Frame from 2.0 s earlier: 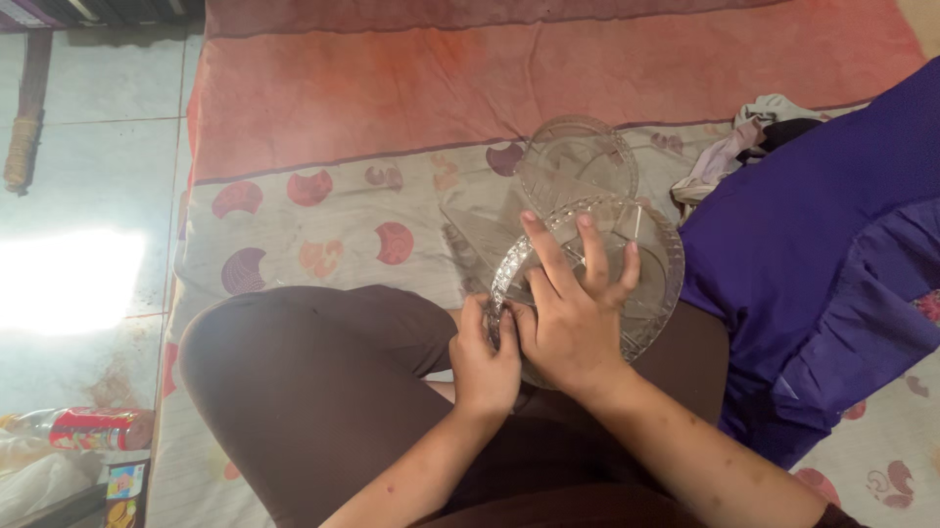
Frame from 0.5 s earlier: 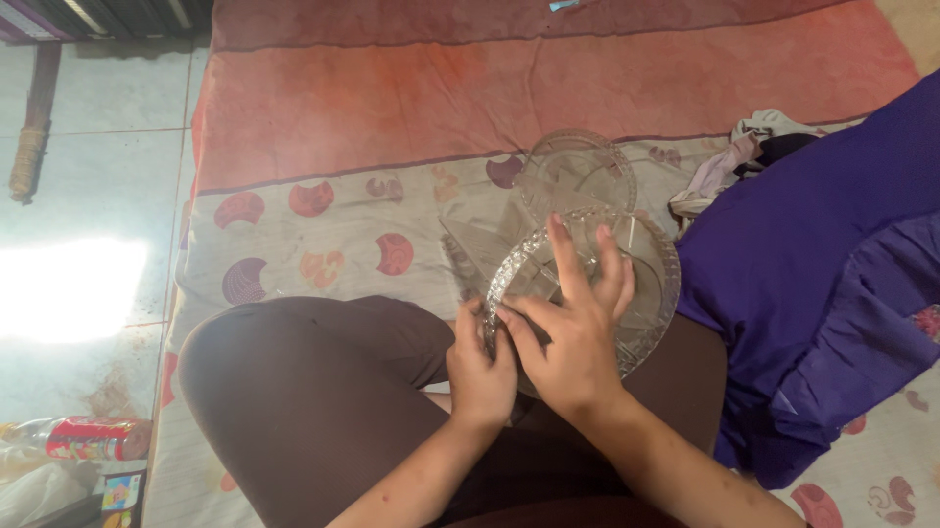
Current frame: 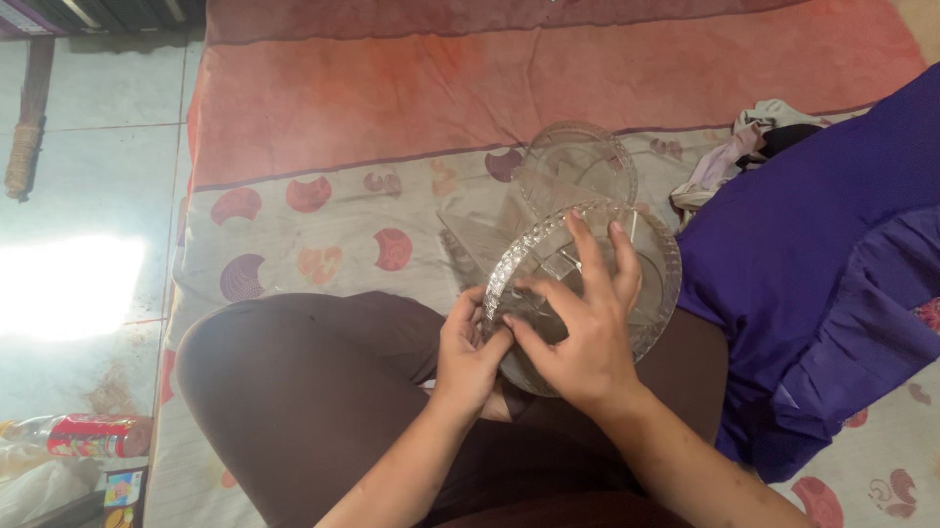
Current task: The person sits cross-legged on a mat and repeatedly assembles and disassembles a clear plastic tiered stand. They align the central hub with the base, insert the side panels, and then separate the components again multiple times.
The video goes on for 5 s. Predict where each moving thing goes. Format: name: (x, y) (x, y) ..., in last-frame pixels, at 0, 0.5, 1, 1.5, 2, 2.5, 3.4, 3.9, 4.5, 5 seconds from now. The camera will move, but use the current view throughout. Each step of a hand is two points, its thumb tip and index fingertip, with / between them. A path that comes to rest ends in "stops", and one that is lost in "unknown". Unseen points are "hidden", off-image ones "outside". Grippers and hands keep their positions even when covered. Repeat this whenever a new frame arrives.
clear plastic stand with round base and upright panels: (570, 290) (572, 294) (464, 267) (446, 281) (463, 311) (459, 305) (458, 328) (474, 324) stops
left hand: (512, 329)/(505, 287) (511, 328)/(501, 292) (354, 264)/(356, 247) (332, 248)/(346, 237) (360, 300)/(368, 279) (357, 301)/(358, 278) (437, 301)/(437, 267) (428, 304)/(420, 276) (422, 323)/(414, 272) (424, 326)/(418, 275)
right hand: (511, 319)/(524, 289) (516, 323)/(526, 306) (653, 161)/(656, 163) (543, 201)/(550, 218) (557, 249)/(531, 231) (586, 250)/(577, 252) (487, 315)/(485, 278) (470, 306)/(461, 278) (460, 326)/(453, 295) (454, 327)/(448, 298)

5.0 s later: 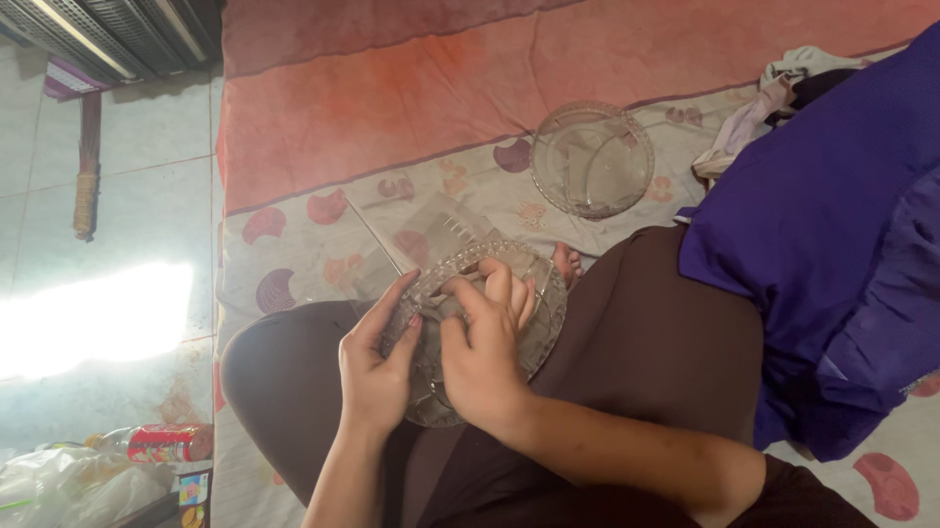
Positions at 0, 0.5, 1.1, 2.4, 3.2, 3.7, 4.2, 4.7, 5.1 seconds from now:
clear plastic stand with round base and upright panels: (467, 318) (466, 315) (461, 310) (455, 312) (438, 310) (450, 284) (460, 295) (478, 275) (489, 262)
left hand: (421, 320)/(411, 272) (418, 316)/(407, 268) (412, 303)/(402, 256) (400, 295)/(391, 245) (386, 285)/(382, 243) (349, 288)/(342, 254) (392, 356)/(358, 329) (379, 297)/(376, 272) (380, 255)/(387, 236)
right hand: (449, 319)/(441, 292) (450, 312)/(435, 284) (434, 317)/(428, 274) (427, 296)/(414, 270) (459, 260)/(463, 247) (549, 215)/(553, 204) (512, 209)/(494, 200) (554, 191)/(533, 192) (584, 188)/(558, 189)

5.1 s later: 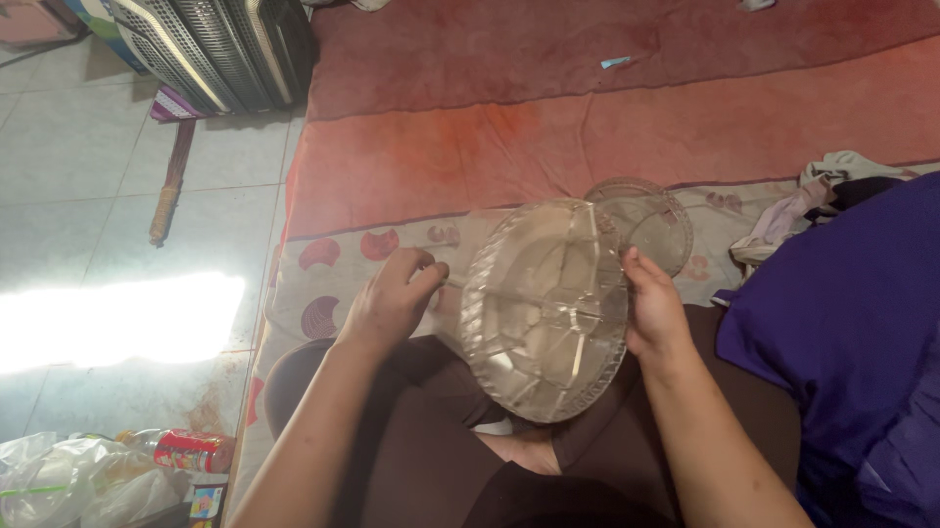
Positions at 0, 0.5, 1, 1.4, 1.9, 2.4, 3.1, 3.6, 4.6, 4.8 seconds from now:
clear plastic stand with round base and upright panels: (532, 308) (552, 286) (543, 289) (549, 313) (508, 341) (527, 351) (536, 352) stops
left hand: (431, 288)/(441, 271) (521, 210)/(532, 191) (501, 218)/(503, 206) (439, 258)/(466, 232) (451, 312)/(457, 298) (461, 332)/(459, 294) (468, 344)/(465, 299) (469, 341)/(466, 298) (472, 343)/(467, 302) (478, 344)/(474, 303)
right hand: (630, 250)/(604, 247) (640, 221)/(607, 213) (638, 228)/(606, 220) (621, 224)/(599, 216) (539, 281)/(546, 267) (482, 350)/(477, 313) (494, 350)/(485, 318) (498, 348)/(482, 313) (502, 365)/(489, 314) (504, 367)/(489, 323)

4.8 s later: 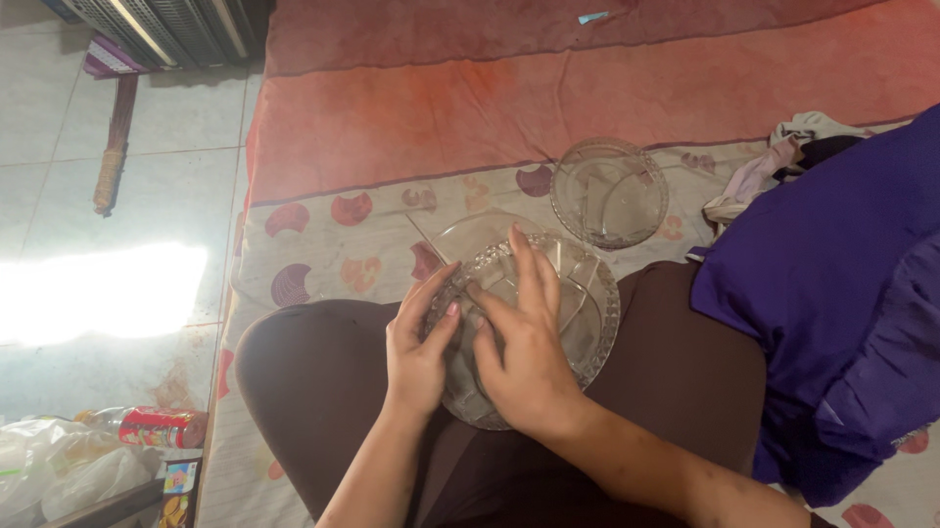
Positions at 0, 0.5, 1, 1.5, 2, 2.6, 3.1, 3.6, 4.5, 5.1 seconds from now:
clear plastic stand with round base and upright panels: (517, 320) (525, 321) (520, 316) (524, 311) (527, 311) (526, 308) (525, 305) (530, 303) (468, 262) (490, 292)
left hand: (458, 308)/(453, 267) (472, 319)/(467, 276) (462, 305)/(457, 262) (464, 309)/(459, 269) (465, 311)/(459, 272) (466, 306)/(457, 267) (466, 306)/(457, 267) (464, 309)/(456, 269) (379, 233)/(372, 203) (369, 317)/(336, 280)
right hand: (484, 329)/(468, 286) (491, 332)/(484, 294) (480, 325)/(481, 275) (479, 316)/(492, 282) (479, 316)/(490, 284) (486, 318)/(489, 284) (482, 318)/(493, 285) (480, 320)/(495, 294) (607, 245)/(607, 238) (597, 218)/(569, 202)

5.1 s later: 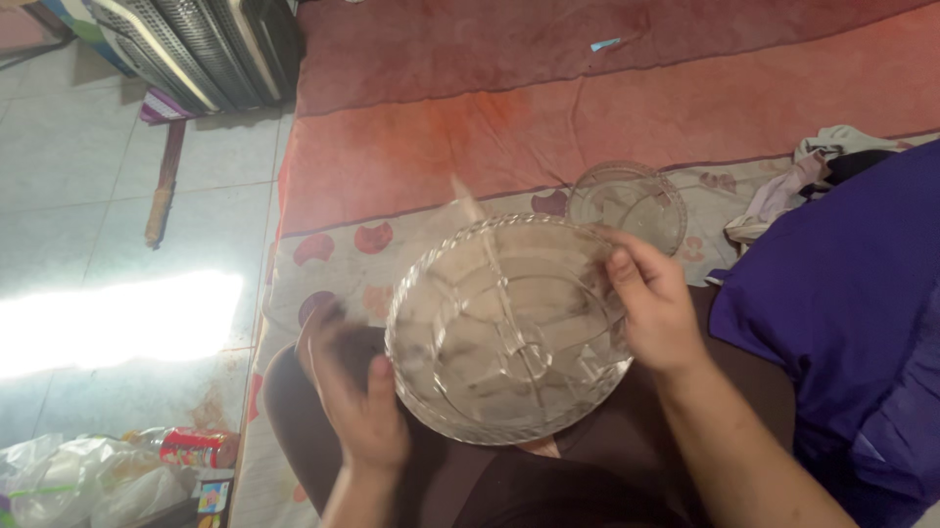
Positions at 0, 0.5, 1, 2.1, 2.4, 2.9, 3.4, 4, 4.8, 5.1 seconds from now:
clear plastic stand with round base and upright panels: (508, 326) (514, 363) (514, 348) (544, 349) (542, 351) (554, 356) (561, 362) stops
left hand: (390, 355)/(358, 318) (442, 330)/(439, 296) (435, 307)/(432, 278) (479, 322)/(471, 286) (480, 325)/(472, 290) (501, 341)/(487, 304) (515, 356)/(503, 315) (508, 361)/(500, 312) (507, 349)/(503, 297) (519, 357)/(512, 307)
right hand: (614, 253)/(586, 235) (597, 260)/(594, 263) (668, 252)/(657, 252) (506, 351)/(519, 300) (498, 357)/(513, 307) (523, 321)/(562, 271) (535, 338)/(571, 275) (534, 346)/(572, 266) (535, 332)/(545, 322) (545, 346)/(547, 335)

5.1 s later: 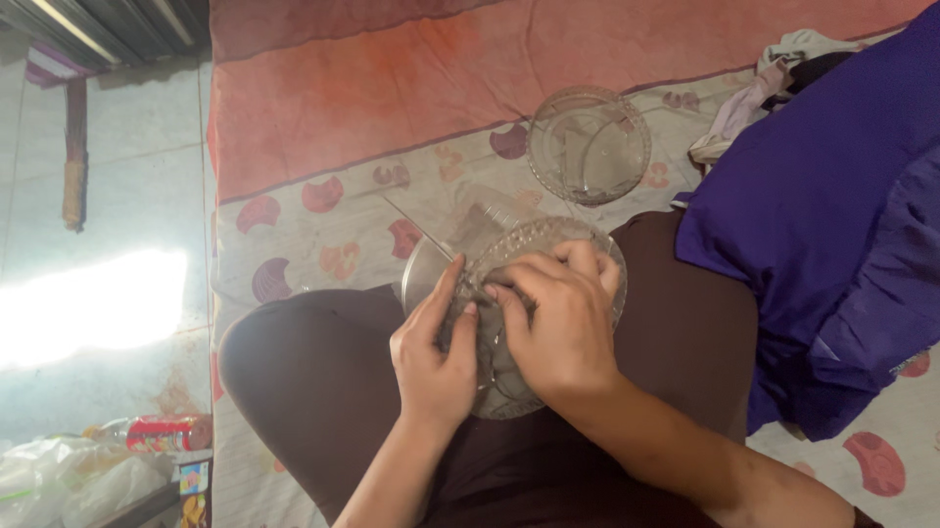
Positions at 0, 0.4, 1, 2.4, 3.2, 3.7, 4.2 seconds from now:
clear plastic stand with round base and upright panels: (517, 308) (521, 314) (520, 310) (524, 308) (464, 269) (441, 291) (428, 263)
left hand: (470, 308)/(458, 257) (474, 319)/(466, 267) (475, 314)/(468, 263) (481, 324)/(473, 260) (340, 333)/(318, 271) (305, 351)/(321, 290) (388, 312)/(390, 270)
right hand: (495, 293)/(497, 281) (491, 296)/(503, 285) (501, 302)/(496, 285) (520, 308)/(513, 282) (617, 241)/(592, 205) (560, 305)/(556, 260) (528, 372)/(525, 352)

